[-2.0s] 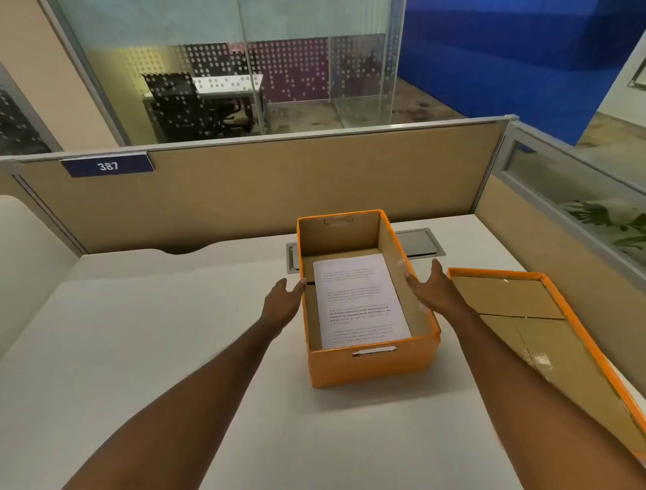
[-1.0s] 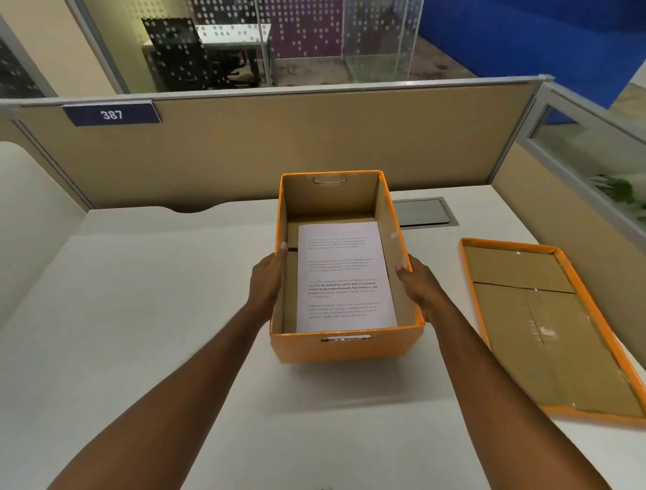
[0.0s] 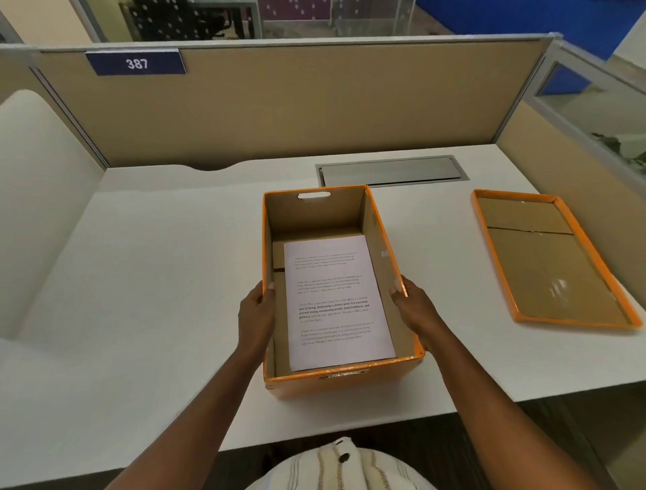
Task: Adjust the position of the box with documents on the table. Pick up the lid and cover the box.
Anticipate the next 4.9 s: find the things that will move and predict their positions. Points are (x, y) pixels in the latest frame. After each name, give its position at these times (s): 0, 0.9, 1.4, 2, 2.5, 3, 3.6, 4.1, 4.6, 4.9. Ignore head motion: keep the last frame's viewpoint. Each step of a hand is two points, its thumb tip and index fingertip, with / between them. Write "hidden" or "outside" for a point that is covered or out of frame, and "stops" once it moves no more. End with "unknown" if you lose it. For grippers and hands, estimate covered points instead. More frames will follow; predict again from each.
orange cardboard box: (333, 291) (332, 288) (306, 270) stops
orange box lid: (547, 258) (547, 258) (547, 258) (547, 258) (543, 260) (518, 244) (501, 215) (442, 190) (384, 186) (383, 165)
left hand: (270, 282)/(285, 291) (306, 270)/(272, 254) (477, 243)/(459, 244) (509, 255)/(502, 265) (518, 261)/(500, 271) (470, 258)/(479, 252) (443, 214)/(454, 218) (368, 189)/(375, 195) (311, 189)/(297, 195) (358, 119)/(353, 153)
right hand: (392, 285)/(393, 275) (403, 275)/(404, 277) (464, 268)/(470, 268) (557, 256)/(576, 259) (588, 271)/(612, 276) (576, 260)/(580, 264) (572, 229)/(560, 228) (524, 187)/(506, 184) (461, 173)/(448, 171) (456, 140)/(447, 134)

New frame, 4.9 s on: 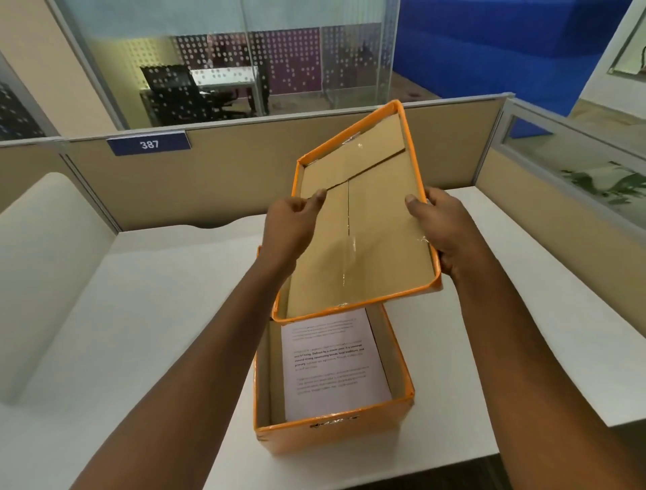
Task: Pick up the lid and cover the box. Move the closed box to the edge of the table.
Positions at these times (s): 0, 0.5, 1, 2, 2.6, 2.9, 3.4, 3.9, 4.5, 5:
orange box lid: (355, 217) (309, 168) (295, 233) (318, 317) stops
left hand: (323, 183)/(325, 210) (347, 158)/(337, 174) (246, 247)/(253, 235) (255, 329)/(259, 323) (266, 328)/(262, 324) (280, 337)/(263, 330) (267, 359)/(267, 381) (269, 363)/(267, 382) (266, 368)/(259, 380) (268, 371)/(258, 380)
right hand: (409, 193)/(404, 188) (311, 199)/(311, 187) (363, 226)/(384, 226) (367, 307)/(385, 299) (367, 309)/(390, 302) (363, 320)/(390, 304) (369, 342)/(395, 333) (358, 349)/(394, 329) (359, 345)/(399, 329) (365, 348)/(405, 331)

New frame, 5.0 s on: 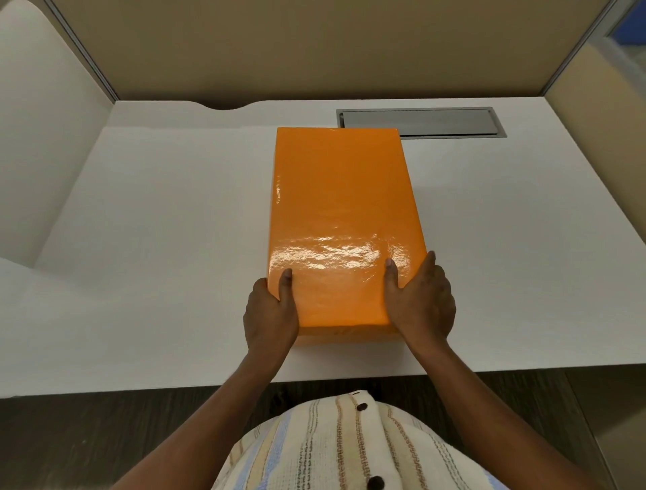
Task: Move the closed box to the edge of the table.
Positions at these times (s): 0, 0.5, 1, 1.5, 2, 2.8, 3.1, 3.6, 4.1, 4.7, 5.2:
orange cardboard box: (345, 337) (345, 337) (345, 337) (345, 337) (345, 337) (345, 337) (345, 337) (353, 338) (304, 304) (169, 223) (133, 194)
orange box lid: (343, 226) (345, 228) (343, 230) (345, 230) (346, 234) (349, 230) (350, 226) (353, 226) (296, 191) (140, 113) (101, 94)
left hand: (286, 271)/(273, 278) (285, 235)/(252, 219) (293, 206)/(274, 185) (289, 171)/(270, 156) (292, 149)/(274, 137) (273, 161)/(277, 166) (269, 217)/(279, 216) (269, 259)/(272, 241) (206, 214)/(217, 205) (49, 139)/(70, 141) (24, 118)/(32, 117)
right hand: (391, 262)/(436, 251) (396, 232)/(425, 208) (383, 218)/(406, 193) (379, 177)/(403, 160) (375, 151)/(393, 134) (413, 159)/(416, 156) (430, 223)/(424, 214) (446, 253)/(425, 235) (381, 229)/(376, 211) (222, 138)/(228, 128) (171, 113)/(181, 108)

